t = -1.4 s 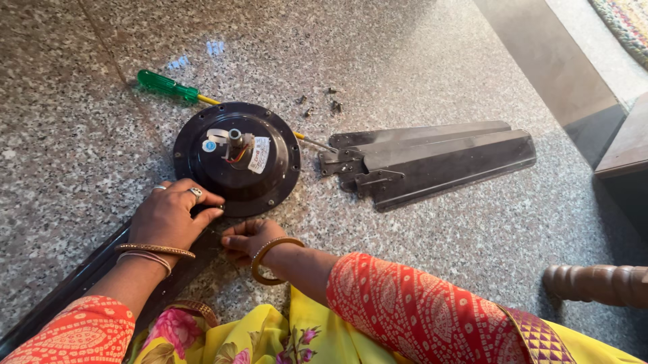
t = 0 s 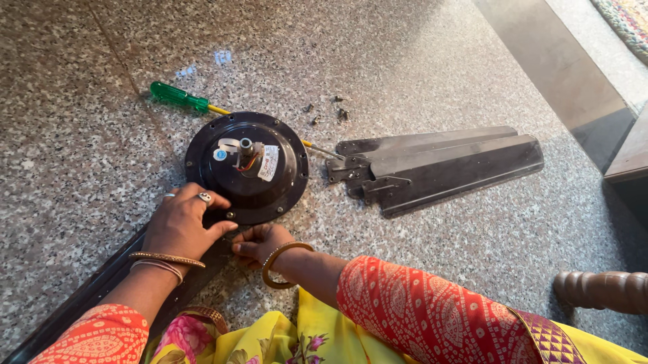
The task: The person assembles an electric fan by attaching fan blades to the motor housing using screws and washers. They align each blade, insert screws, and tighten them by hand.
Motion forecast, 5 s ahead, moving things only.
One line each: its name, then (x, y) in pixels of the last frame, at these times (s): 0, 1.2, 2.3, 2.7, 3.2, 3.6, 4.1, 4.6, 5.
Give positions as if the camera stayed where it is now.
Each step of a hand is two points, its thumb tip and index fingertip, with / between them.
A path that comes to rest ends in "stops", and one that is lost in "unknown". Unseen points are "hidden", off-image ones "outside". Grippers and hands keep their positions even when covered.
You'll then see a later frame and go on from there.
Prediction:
dark fan blade: (96, 285) (91, 302) (72, 332) (73, 333) (82, 322) (77, 327) (77, 327) (73, 331) (70, 333)
left hand: (232, 226)/(223, 209) (235, 227)/(228, 212) (242, 222)/(227, 209) (237, 224)/(236, 217) (242, 222)/(239, 219) (241, 221)/(232, 217) (242, 222)/(226, 216) (242, 225)/(234, 213) (239, 222)/(224, 219)

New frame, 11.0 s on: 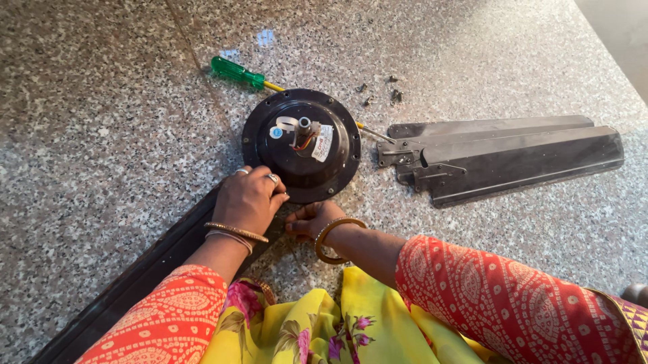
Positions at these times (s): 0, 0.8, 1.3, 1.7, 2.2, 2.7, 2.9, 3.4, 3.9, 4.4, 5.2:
small metal screw: hidden (283, 193) (279, 194) (277, 194) (274, 193) (272, 193) stops
left hand: (286, 199)/(278, 193) (282, 199)/(274, 194) (282, 203)/(272, 195) (275, 199)/(271, 196) (275, 198)/(261, 189) (273, 198)/(265, 188) (274, 199)/(261, 189) (271, 200)/(262, 192) (271, 197)/(262, 190) (268, 194)/(260, 188) (269, 197)/(256, 190)
right hand: (288, 226)/(291, 224) (291, 221)/(288, 222) (294, 228)/(284, 223) (294, 240)/(275, 223) (296, 236)/(277, 213) (296, 233)/(282, 213) (297, 233)/(283, 212) (300, 232)/(284, 212) (297, 233)/(280, 212) (314, 230)/(285, 219) (324, 231)/(299, 225)

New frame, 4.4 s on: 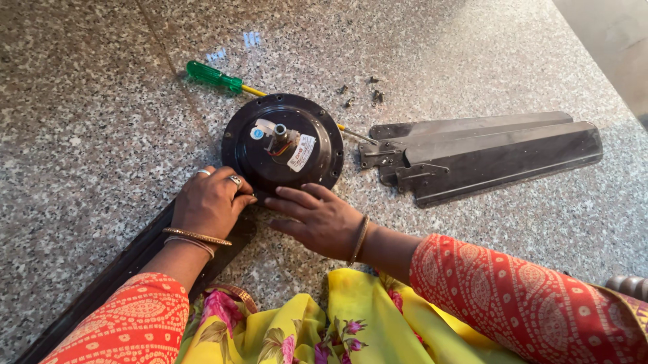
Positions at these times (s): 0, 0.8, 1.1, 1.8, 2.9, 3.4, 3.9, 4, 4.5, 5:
dark fan blade: (122, 273) (130, 271) (128, 269) (124, 264) (247, 219) stops
left hand: (253, 199)/(244, 193) (254, 202)/(241, 194) (253, 202)/(243, 197) (250, 204)/(244, 197) (268, 206)/(253, 150) (268, 154)/(250, 116) (320, 129)/(322, 95) (327, 129)/(328, 96) (342, 117)/(340, 84) (344, 118)/(345, 97)
right hand: (300, 233)/(271, 223) (311, 234)/(286, 228) (314, 232)/(289, 227) (316, 232)/(292, 227) (322, 222)/(286, 207) (325, 216)/(302, 176) (352, 167)/(342, 133) (359, 162)/(346, 130) (385, 127)/(379, 105) (387, 118)/(371, 105)

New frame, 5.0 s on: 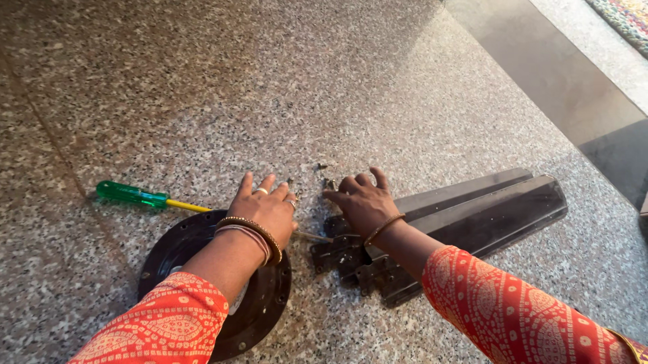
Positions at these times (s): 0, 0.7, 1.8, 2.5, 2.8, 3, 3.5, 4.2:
small metal screw: (294, 200) (295, 194) hidden (266, 219) (236, 233) (216, 242) (179, 268) (187, 293)
left hand: (292, 224)/(291, 195) (287, 200)/(282, 194) (290, 194)/(285, 190) (258, 232)/(251, 224) (234, 250)/(233, 245) (207, 245)/(210, 244) (187, 277)/(182, 264) (180, 303)/(185, 289)
right hand: (345, 207)/(324, 194) (333, 199)/(325, 191) (330, 196)/(332, 195) (317, 236)/(313, 226) (315, 234)/(308, 227) (321, 231)/(314, 230) (316, 258)/(311, 249) (326, 271)/(315, 257)

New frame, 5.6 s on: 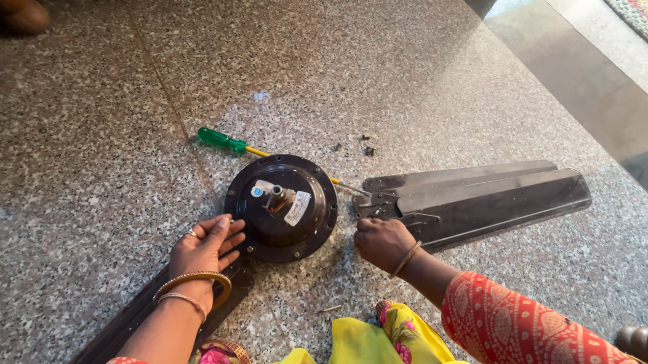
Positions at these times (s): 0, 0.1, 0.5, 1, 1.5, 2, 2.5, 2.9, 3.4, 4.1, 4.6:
dark fan blade: (496, 207) (496, 207) (496, 207) (496, 207) (496, 207) (496, 207) (496, 207) (491, 205) (514, 205) (516, 194) (527, 193)
small metal screw: (231, 219) (239, 220) (252, 216) (257, 219) (262, 224) (270, 230) (277, 232) (279, 233) (284, 232) stops
left hand: (224, 221)/(229, 221) (231, 221)/(233, 220) (248, 222)/(248, 215) (249, 224)/(251, 217) (254, 228)/(256, 223) (263, 235)/(265, 229) (269, 235)/(272, 230) (272, 236)/(275, 232) (277, 235)/(280, 231) stops
right hand: (359, 245)/(364, 243) (359, 244)/(362, 244) (364, 221)/(365, 222) (370, 220)/(376, 223) (370, 232)/(375, 232) (366, 244)/(371, 241) (397, 222)/(397, 216) (389, 245)/(386, 211) (419, 249)/(417, 218) (424, 214)/(425, 188) (436, 229)/(430, 211)

